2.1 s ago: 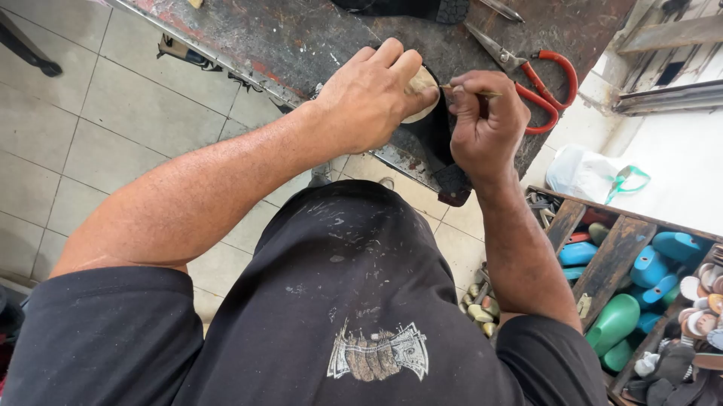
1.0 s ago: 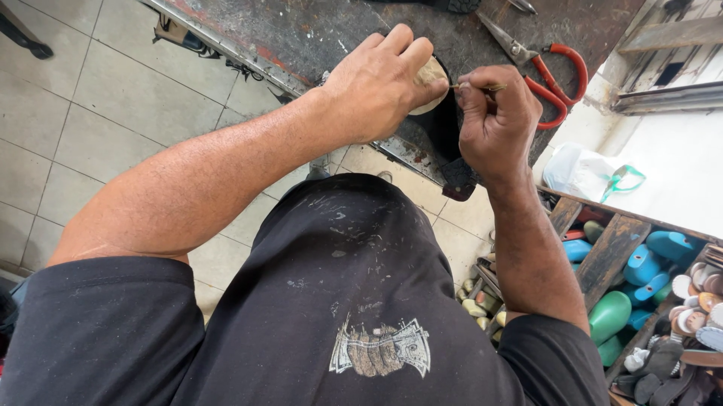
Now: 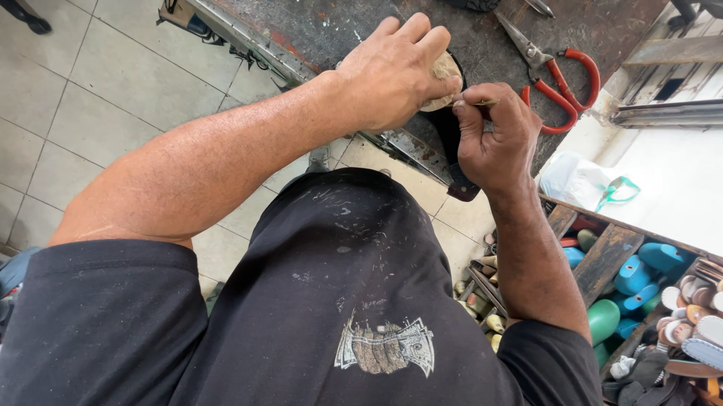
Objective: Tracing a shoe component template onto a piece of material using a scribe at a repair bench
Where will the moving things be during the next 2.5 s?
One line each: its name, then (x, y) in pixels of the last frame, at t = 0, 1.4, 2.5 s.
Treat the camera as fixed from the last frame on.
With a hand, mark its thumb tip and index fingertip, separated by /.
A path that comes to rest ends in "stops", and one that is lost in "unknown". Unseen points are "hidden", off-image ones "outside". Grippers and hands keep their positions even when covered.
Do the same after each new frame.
tan teardrop-shaped template: (442, 81) hidden outside
black heeled shoe sole: (450, 131) (448, 103) (320, 133)
right hand: (466, 98)/(466, 99) (461, 166)/(482, 152) outside

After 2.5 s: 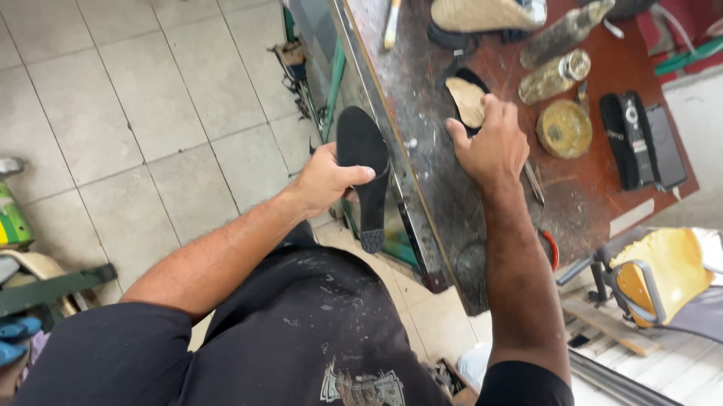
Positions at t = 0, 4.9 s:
tan teardrop-shaped template: (467, 101) outside
right hand: (454, 124)/(481, 107) outside

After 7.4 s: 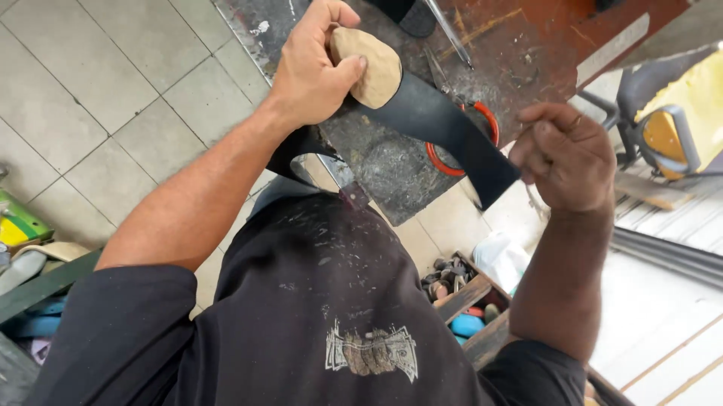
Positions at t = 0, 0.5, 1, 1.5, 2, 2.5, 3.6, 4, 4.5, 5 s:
tan teardrop-shaped template: (371, 67) (368, 65) (370, 61) (367, 61) (354, 80) (338, 68) (350, 73) (343, 75) (341, 80) (345, 80)
thin brass scribe: (534, 203) hidden hidden hidden (523, 180) (494, 201) (412, 124) (384, 97) (387, 100) (480, 106)
black rubber sheet offcut: (416, 113) (413, 108) (413, 109) (412, 109) (403, 111) (394, 106) (401, 77) (408, 75) stops
red-handled scissors: (458, 115) (458, 115) (465, 129) (490, 98) (467, 110) stops
left hand: (354, 64)/(353, 30) (349, 60)/(343, 30) (353, 55)/(349, 19) (357, 59)/(346, 14) (357, 66)/(370, 53) (321, 66)/(319, 17) (333, 73)/(312, 54) (316, 91)/(312, 63) (327, 93)/(306, 72) (325, 100)/(312, 70)
right hand: (543, 125)/(521, 115) (504, 150)/(473, 132) (500, 163)/(498, 133) (519, 101)/(550, 77) (569, 164)/(511, 148) (485, 158)/(489, 164) (483, 87)/(482, 90) (364, 102)/(369, 100) (375, 106)/(373, 107) (451, 118)/(455, 124)

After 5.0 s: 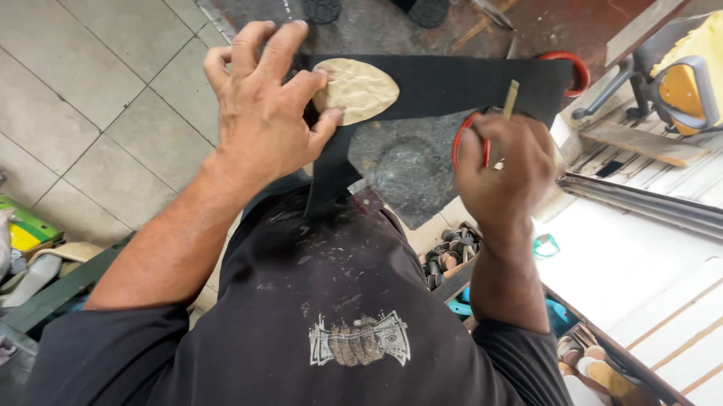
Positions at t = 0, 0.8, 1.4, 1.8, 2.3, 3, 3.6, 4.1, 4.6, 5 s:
thin brass scribe: (507, 113) (474, 189) (454, 234) (573, 265) (550, 110) (400, 105) (408, 100) (411, 98) (401, 104) (529, 123)
black rubber sheet offcut: (424, 86) (415, 83) (409, 81) (405, 87) (396, 83) (396, 83) (396, 83) (396, 83) (396, 83) (408, 89)
red-handled scissors: (497, 113) (472, 124) (458, 181) (560, 176) (521, 60) stops
left hand: (335, 113)/(319, 84) (338, 107)/(328, 68) (333, 99)/(315, 58) (335, 101)/(319, 61) (340, 113)/(329, 83) (342, 108)/(332, 75) (338, 117)/(335, 80) (344, 107)/(335, 78) (344, 110)/(330, 89) (335, 65)/(345, 47)
right hand: (475, 127)/(479, 134) (470, 163)/(484, 156) (439, 249)/(441, 239) (539, 269)/(547, 262) (519, 106)/(526, 113) (382, 112)/(387, 117) (380, 111)/(395, 107) (387, 109)/(398, 105) (388, 108)/(389, 114) (489, 123)/(510, 125)

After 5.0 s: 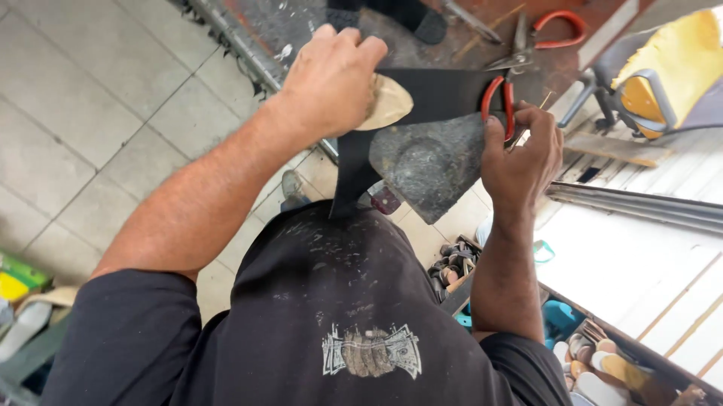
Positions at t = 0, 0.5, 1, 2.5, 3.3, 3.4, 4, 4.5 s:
tan teardrop-shaped template: (385, 103) (401, 108) (407, 113) (400, 164) (416, 155) (419, 157) (425, 163) (430, 167)
thin brass scribe: (531, 120) (543, 83) (554, 49) hidden (436, 142) (447, 154) (425, 33) (477, 152)
black rubber sheet offcut: (427, 96) (453, 102) (466, 97) (435, 166) (451, 180) (451, 180) (436, 87) (460, 158)
red-handled scissors: (517, 62) (525, 63) (519, 68) (550, 66) stops
left hand: (359, 81)/(367, 66) (386, 103)/(389, 86) (387, 112)/(405, 88) (403, 179)/(372, 161) (419, 205)/(408, 177) (413, 196)/(408, 175) (398, 94)/(387, 115) (422, 175)/(415, 170)
right hand: (496, 123)/(515, 122) (505, 105)/(537, 46) (515, 103)/(534, 58) (560, 117)/(587, 93) (435, 198)/(432, 160) (438, 200)/(435, 158) (432, 47)/(426, 48) (470, 178)/(458, 165)

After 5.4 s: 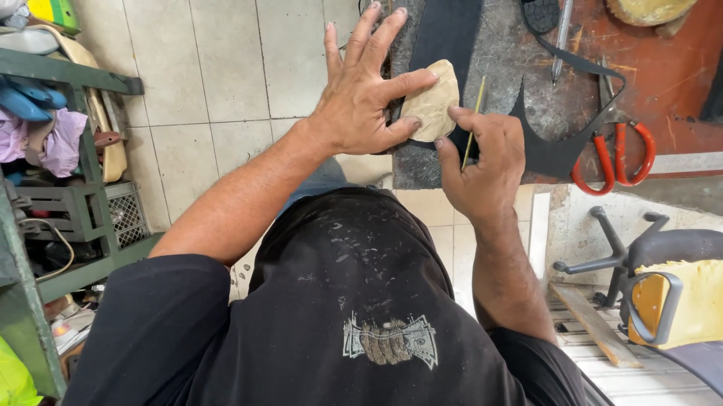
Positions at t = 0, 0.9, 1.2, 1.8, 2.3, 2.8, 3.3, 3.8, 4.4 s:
thin brass scribe: (473, 122) (472, 121) (477, 125) (476, 128) (476, 127) (478, 128) (477, 137) (471, 140) (471, 142)
left hand: (418, 120)/(435, 82) (423, 130)/(431, 79) (413, 121)/(430, 85) (409, 128)/(429, 86) (409, 129)/(421, 92) (439, 115)/(437, 96) (433, 120)/(436, 104) (425, 124)/(435, 105) (424, 127)/(437, 106)
right hand: (443, 136)/(457, 117) (440, 127)/(452, 119) (441, 133)/(461, 123) (441, 138)/(461, 126) (442, 134)/(461, 128) (445, 134)/(459, 127) (457, 147)/(464, 147) (446, 138)/(454, 136) (444, 141)/(457, 143)

